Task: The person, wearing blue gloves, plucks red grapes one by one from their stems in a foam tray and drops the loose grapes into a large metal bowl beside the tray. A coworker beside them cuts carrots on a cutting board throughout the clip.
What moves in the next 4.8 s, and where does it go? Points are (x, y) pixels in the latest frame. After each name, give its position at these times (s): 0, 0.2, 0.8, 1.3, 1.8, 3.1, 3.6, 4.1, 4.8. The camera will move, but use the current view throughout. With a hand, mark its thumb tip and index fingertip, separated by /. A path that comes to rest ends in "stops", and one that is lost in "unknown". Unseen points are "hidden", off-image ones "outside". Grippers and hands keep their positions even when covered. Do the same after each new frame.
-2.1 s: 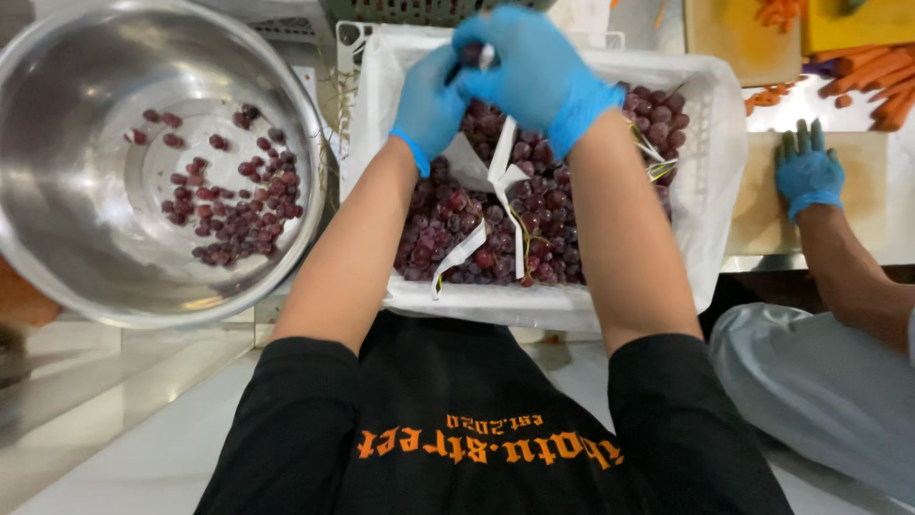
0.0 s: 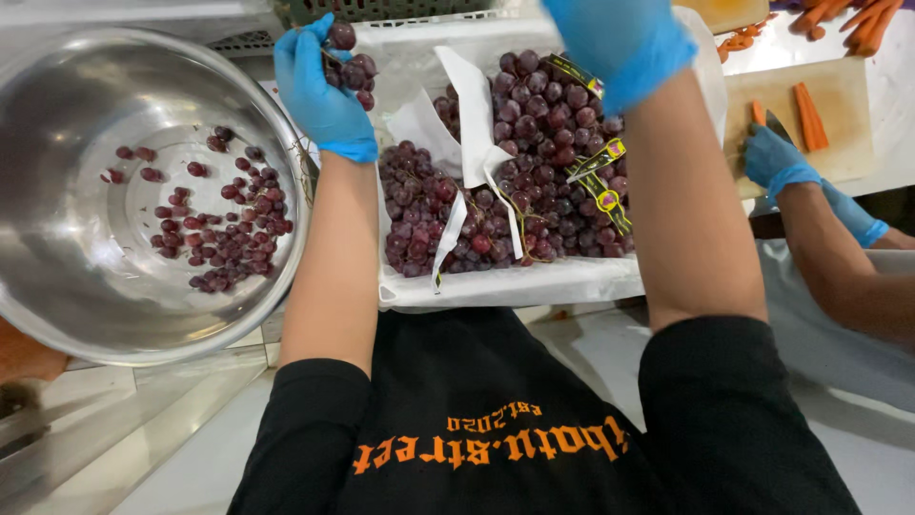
large-berried red grape bunch: (350, 64) (360, 67) (402, 84) (429, 100) (440, 108) (465, 112) (439, 91) (445, 85) (442, 92)
left hand: (309, 40)/(317, 31) (321, 35)/(326, 32) (379, 40)/(384, 41) (416, 54)/(427, 63) (430, 63)/(439, 64) (464, 125)/(465, 113) (449, 77)/(442, 78) (455, 80)/(447, 81) (454, 85)/(447, 85)

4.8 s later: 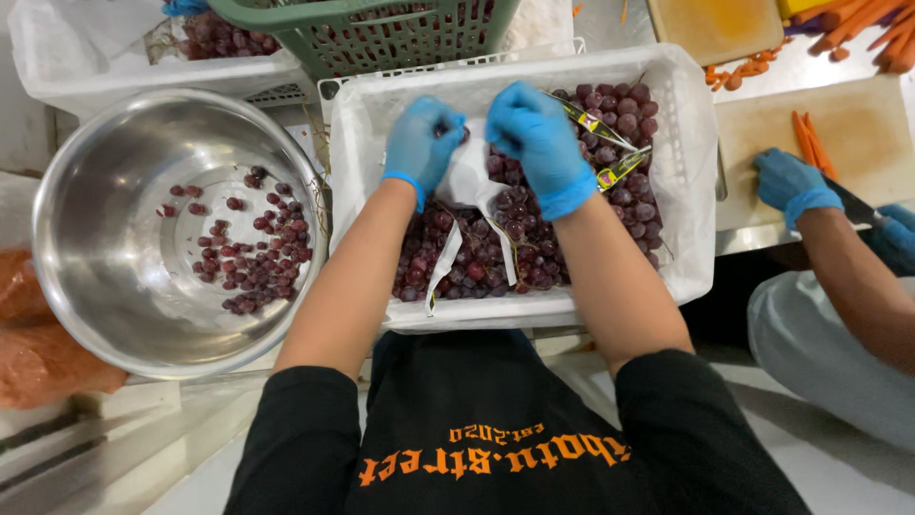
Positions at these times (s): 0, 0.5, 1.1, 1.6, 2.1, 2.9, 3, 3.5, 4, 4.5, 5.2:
large-berried red grape bunch: (449, 132) (457, 130) (451, 129) (459, 151) (482, 156) (456, 132) (454, 128) (458, 145) (443, 131) (452, 133) (455, 139)
left hand: (460, 125)/(454, 124) (452, 110)/(451, 113) (463, 139)/(457, 125) (469, 171)/(466, 148) (467, 159)/(471, 146) (457, 119)/(458, 120) (458, 121)/(460, 118) (464, 158)/(464, 145) (455, 130)/(449, 124) (459, 137)/(454, 119) (461, 139)/(457, 123)
right hand: (498, 115)/(499, 123) (457, 144)/(461, 122) (470, 143)/(471, 130) (473, 170)/(476, 161) (482, 178)/(492, 172) (478, 121)/(478, 106) (471, 134)/(473, 112) (476, 159)/(484, 152) (510, 101)/(507, 118) (466, 136)/(467, 121) (471, 129)/(474, 129)

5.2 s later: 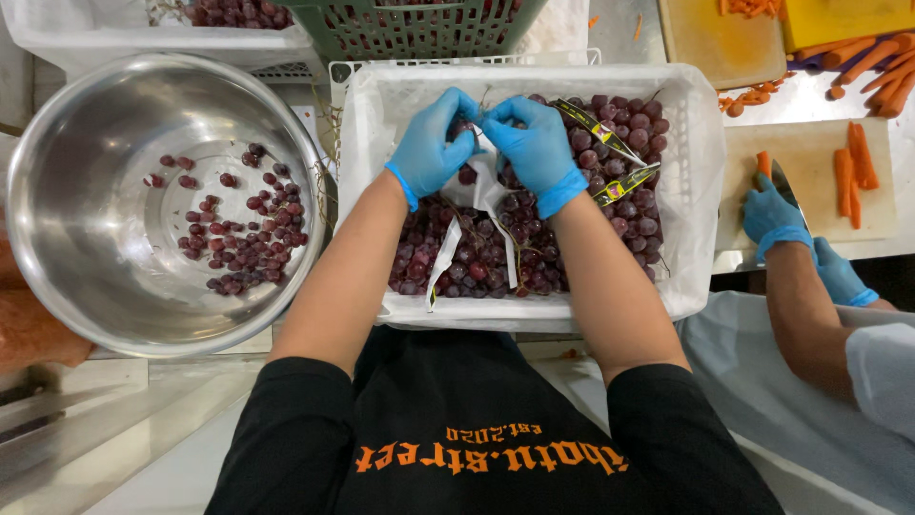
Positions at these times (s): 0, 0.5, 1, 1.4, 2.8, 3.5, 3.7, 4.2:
white paper divider sheet: (485, 175) (485, 175) (485, 175) (485, 175) (485, 175) (485, 175) (485, 175) (461, 148)
left hand: (476, 137)/(473, 121) (484, 138)/(472, 117) (451, 106)/(456, 106) (433, 94)/(443, 97) (498, 40)/(495, 24) (449, 128)/(453, 131) (427, 173)/(428, 170) (473, 181)/(473, 154)
right hand: (486, 129)/(489, 129) (492, 146)/(494, 150) (509, 131)/(503, 123) (630, 74)/(591, 77) (511, 176)/(517, 172) (508, 168)/(519, 166) (525, 150)/(523, 144) (539, 148)/(533, 142)

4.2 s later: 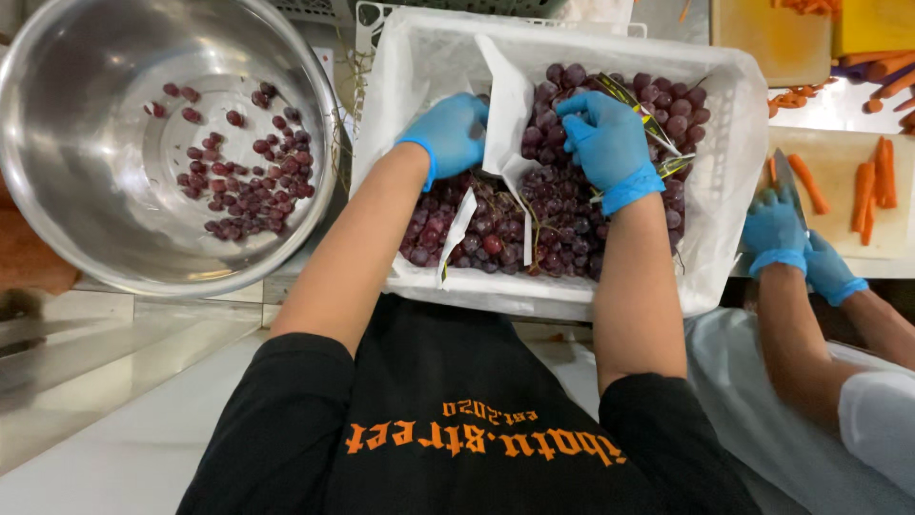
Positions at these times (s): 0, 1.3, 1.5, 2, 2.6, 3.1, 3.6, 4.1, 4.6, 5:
small red grape sprig: hidden (494, 112) (489, 114) (470, 120) (473, 132) (506, 96) (501, 127) (627, 36) (592, 84) (592, 84)
white paper divider sheet: (505, 107) (530, 81) stops
left hand: (496, 150)/(499, 121) (488, 121)/(491, 93) (489, 127)/(487, 100) (482, 129)/(486, 88) (474, 138)/(487, 102) (486, 121)/(499, 88) (490, 128)/(487, 131) (500, 15)/(503, 19) unknown
right hand: (569, 123)/(563, 115) (507, 117)/(511, 101) (504, 119)/(511, 109) (483, 133)/(487, 132) (489, 145)/(495, 137) (525, 106)/(516, 105) (512, 142)/(512, 135) (612, 79)/(614, 61) (525, 154)/(523, 143) (509, 180)/(511, 180)

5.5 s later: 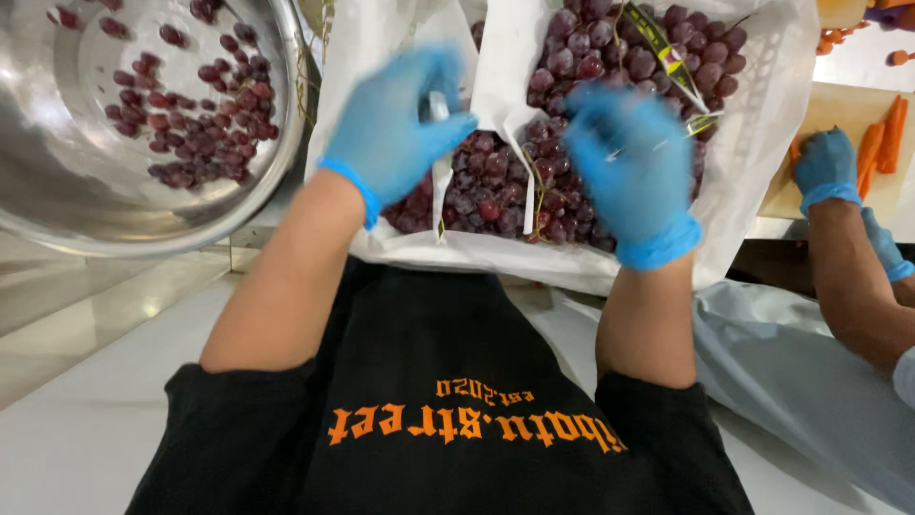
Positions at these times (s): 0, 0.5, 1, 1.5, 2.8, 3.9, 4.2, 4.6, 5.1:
red grape cluster: hidden hidden hidden hidden hidden (556, 67) (533, 66) (526, 60) (509, 64)
white-backed yellow and black label strip: (440, 169) (443, 172) (438, 173) (446, 36) stops
white paper pad: (528, 177) (528, 177) (528, 177) (534, 163) (680, 80) outside stops
left hand: (460, 125)/(443, 91) (436, 215)/(452, 173) (407, 170)/(418, 147) (466, 181)/(465, 155) (474, 160)/(455, 140) (560, 80)/(574, 23) (530, 69)/(530, 48) (519, 68)/(521, 54) (508, 58)/(506, 65)
right hand: (585, 132)/(587, 105) (540, 231)/(560, 220) (557, 213)/(575, 205) (521, 230)/(541, 216) (726, 108)/(728, 108) (578, 78)/(587, 43) (548, 60)/(555, 49) (521, 66)/(532, 59) (516, 74)/(527, 60)

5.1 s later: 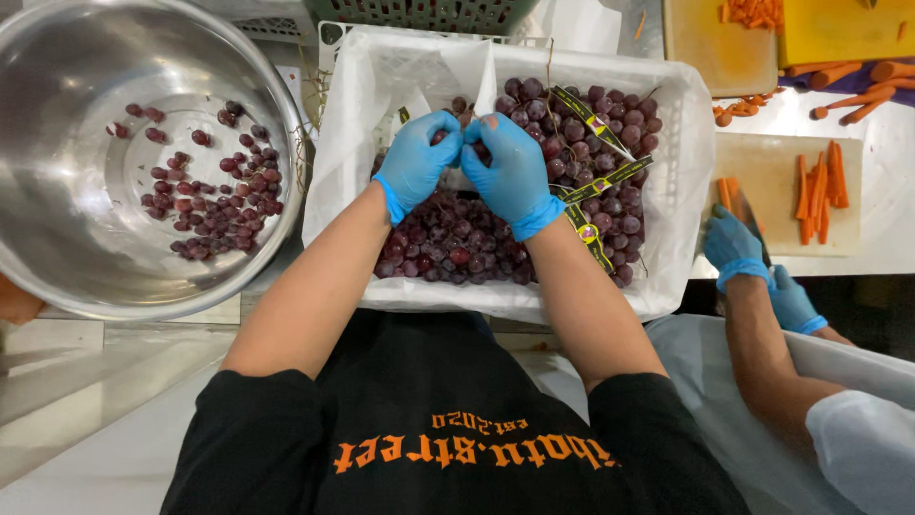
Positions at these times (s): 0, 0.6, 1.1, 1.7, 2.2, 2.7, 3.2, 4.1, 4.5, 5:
red grape cluster: (460, 142) (452, 134) (466, 136) (461, 145) (464, 140) (367, 68) (418, 126) (373, 70) stops
left hand: (461, 137)/(460, 143) (446, 122)/(454, 126) (467, 140)/(464, 127) (466, 151)/(460, 139) (461, 139)/(469, 127) (371, 42)/(377, 48) (411, 103)/(425, 117) (410, 160)/(391, 166) (453, 80)/(430, 68) (406, 184)/(381, 128)
right hand: (465, 148)/(471, 136) (493, 138)/(488, 117) (474, 140)/(478, 134) (472, 149)/(475, 148) (470, 141)/(473, 139) (450, 214)/(456, 203) (542, 128)/(535, 117) (505, 207)/(511, 158) (487, 206)/(498, 146) (500, 213)/(491, 203)

